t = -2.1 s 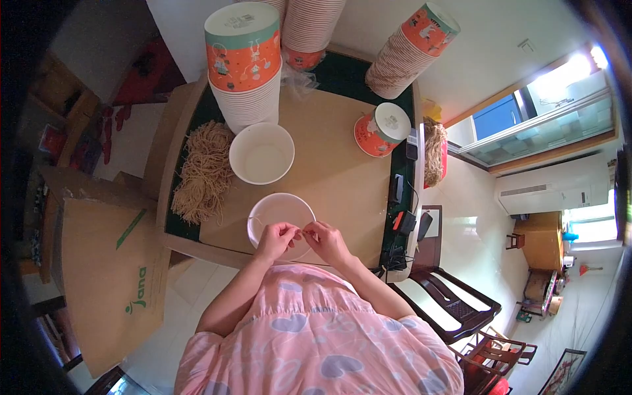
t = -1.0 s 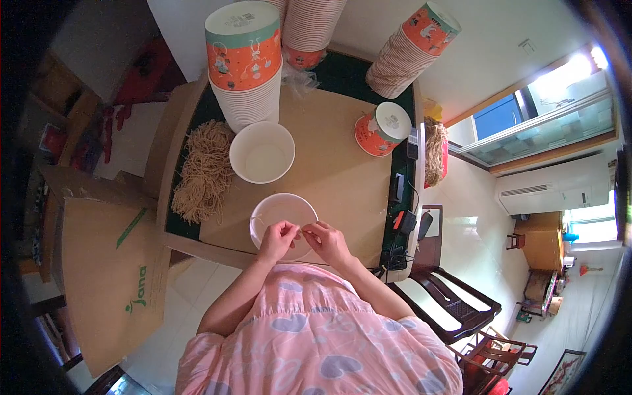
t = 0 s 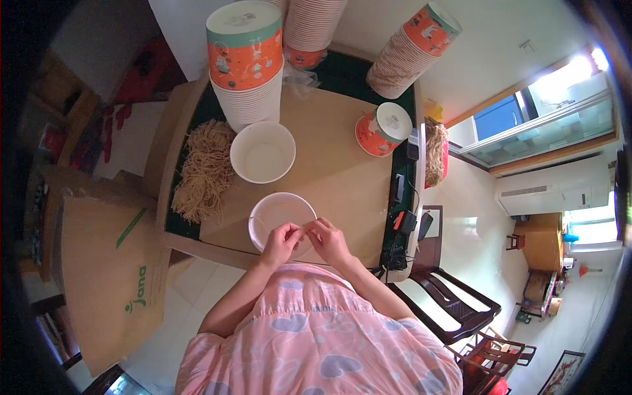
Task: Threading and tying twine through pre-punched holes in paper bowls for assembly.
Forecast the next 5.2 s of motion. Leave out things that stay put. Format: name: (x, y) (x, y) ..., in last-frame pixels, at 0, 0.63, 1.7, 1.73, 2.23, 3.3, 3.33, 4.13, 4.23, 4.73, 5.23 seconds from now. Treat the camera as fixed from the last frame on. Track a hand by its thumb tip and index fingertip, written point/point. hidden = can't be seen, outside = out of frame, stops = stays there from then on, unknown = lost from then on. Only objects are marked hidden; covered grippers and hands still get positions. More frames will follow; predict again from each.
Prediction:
orange printed paper bowl: (282, 222) (283, 228) (296, 238) (295, 236) (292, 235) (312, 260) (312, 257) (408, 114) stops
piece of twine: (265, 224) (300, 228) (302, 227) (304, 230) (316, 246) (346, 281) (346, 281) hidden hidden hidden hidden
left hand: (300, 230)/(301, 234) (267, 217)/(261, 198) (288, 225)/(286, 223) (290, 231)/(288, 228) (310, 249)/(308, 247) (352, 267)/(357, 263) (353, 266)/(357, 261) (364, 118)/(362, 110) (365, 113)/(363, 102) (372, 118)/(371, 101) (377, 124)/(376, 100)
right hand: (308, 232)/(309, 230) (318, 221)/(320, 218) (323, 231)/(323, 228) (322, 234)/(323, 231) (325, 247)/(327, 243) (341, 227)/(332, 226) (346, 226)/(337, 225) (445, 118)/(443, 113) (444, 118)/(442, 112) (436, 122)/(434, 116) (437, 118)/(433, 111)

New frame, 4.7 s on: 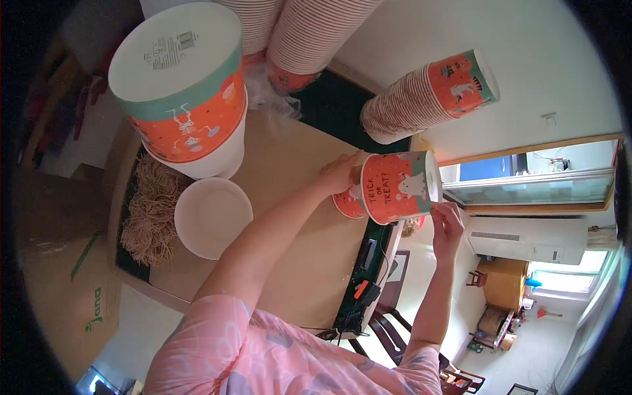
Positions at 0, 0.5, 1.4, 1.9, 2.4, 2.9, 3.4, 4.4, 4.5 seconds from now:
orange printed paper bowl: (401, 187) (404, 186) (379, 190) (386, 192) (384, 193) (373, 197) (363, 196) stops
left hand: (357, 174)/(360, 151) (362, 181)/(367, 150) (335, 213)/(340, 204) (355, 239)/(360, 224) (351, 235)/(354, 232) (319, 270)/(325, 268) (274, 384)/(273, 386) outside outside/(217, 393)
right hand: (434, 212)/(433, 205) (436, 210)/(434, 202) (407, 204)/(406, 197) (410, 208)/(410, 201) (409, 207)/(409, 199) (393, 219)/(395, 208) (437, 347)/(437, 340) outside outside

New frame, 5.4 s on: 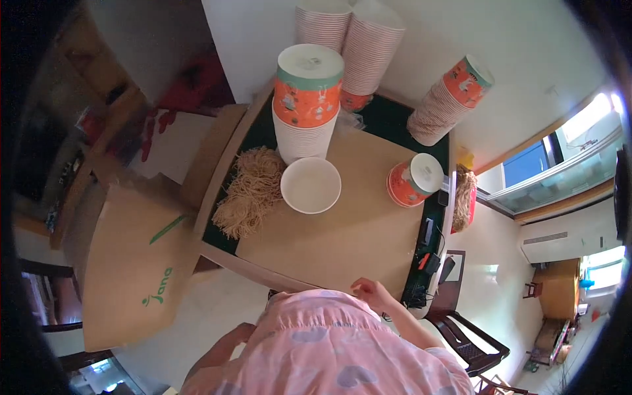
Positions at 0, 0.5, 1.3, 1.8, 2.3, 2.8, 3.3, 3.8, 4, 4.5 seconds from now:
orange printed paper bowl: (311, 185) (311, 185) (328, 234) stops
piece of twine: hidden hidden hidden hidden hidden (227, 176) (183, 171) (268, 193) (259, 198) (307, 208)
left hand: (249, 324)/(252, 328) (258, 322)/(259, 327) (258, 323)/(259, 327) (245, 195)/(240, 201) (238, 191)/(236, 195) (202, 175)/(203, 174) (124, 156)/(125, 149) (248, 191)/(247, 189) (258, 201)/(259, 198) (241, 206)/(240, 202)
right hand: (355, 292)/(351, 289) (333, 243)/(330, 231) (351, 263)/(349, 257) (374, 255)/(378, 262) (368, 259)/(372, 265) (360, 266)/(365, 270) (344, 256)/(344, 252) (295, 209)/(292, 200) (265, 199)/(263, 193) (390, 180)/(390, 182)

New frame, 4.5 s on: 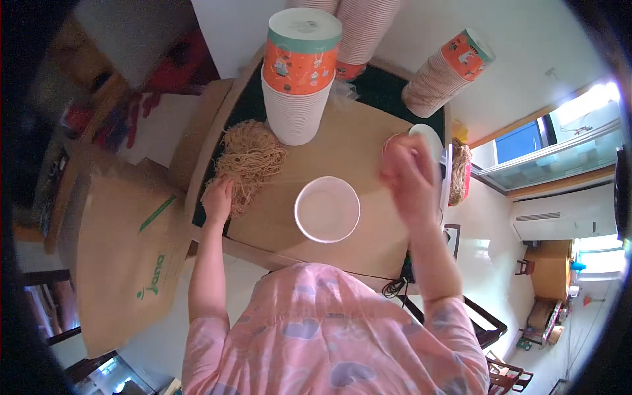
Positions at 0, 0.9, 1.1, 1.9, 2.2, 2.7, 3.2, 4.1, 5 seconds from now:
piece of twine: (306, 182) (346, 240) (346, 243) (369, 240) (367, 240) (372, 237) (377, 234) (353, 239) (342, 229)
left hand: (230, 183)/(229, 180) (338, 237)/(336, 251) (340, 241)/(340, 252) (391, 335)/(390, 330) (412, 366)/(410, 361) (407, 364)/(406, 358) (372, 253)/(375, 249) (342, 232)/(344, 230) (338, 233)/(338, 218)
right hand: (398, 149)/(398, 152) (352, 245)/(353, 242) (349, 248)/(351, 244) (371, 243)/(373, 241) (372, 247)/(373, 245) (362, 248)/(363, 247) (356, 240)/(356, 242) (350, 234)/(347, 235) (343, 234)/(345, 217)

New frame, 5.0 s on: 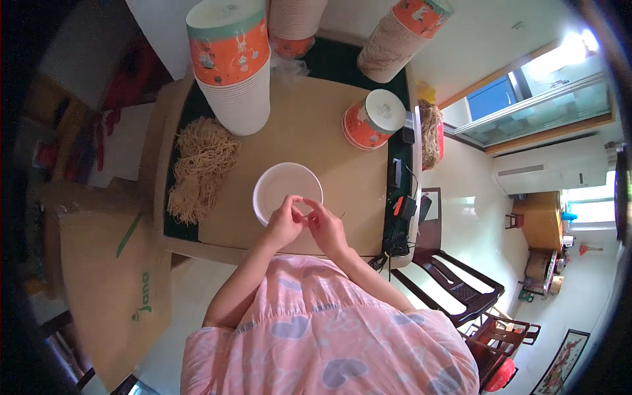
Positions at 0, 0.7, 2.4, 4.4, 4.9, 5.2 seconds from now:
orange printed paper bowl: (287, 196) (286, 196) (276, 199) (272, 198) stops
left hand: (305, 219)/(302, 203) (308, 206)/(312, 208) (306, 221)/(306, 218) (300, 218)/(298, 216) (298, 218)/(295, 217) (292, 217)/(290, 216)
right hand: (310, 219)/(308, 202) (318, 214)/(318, 211) (312, 213)/(317, 205) (309, 215)/(315, 203) (306, 215)/(311, 204) (303, 218)/(304, 206)

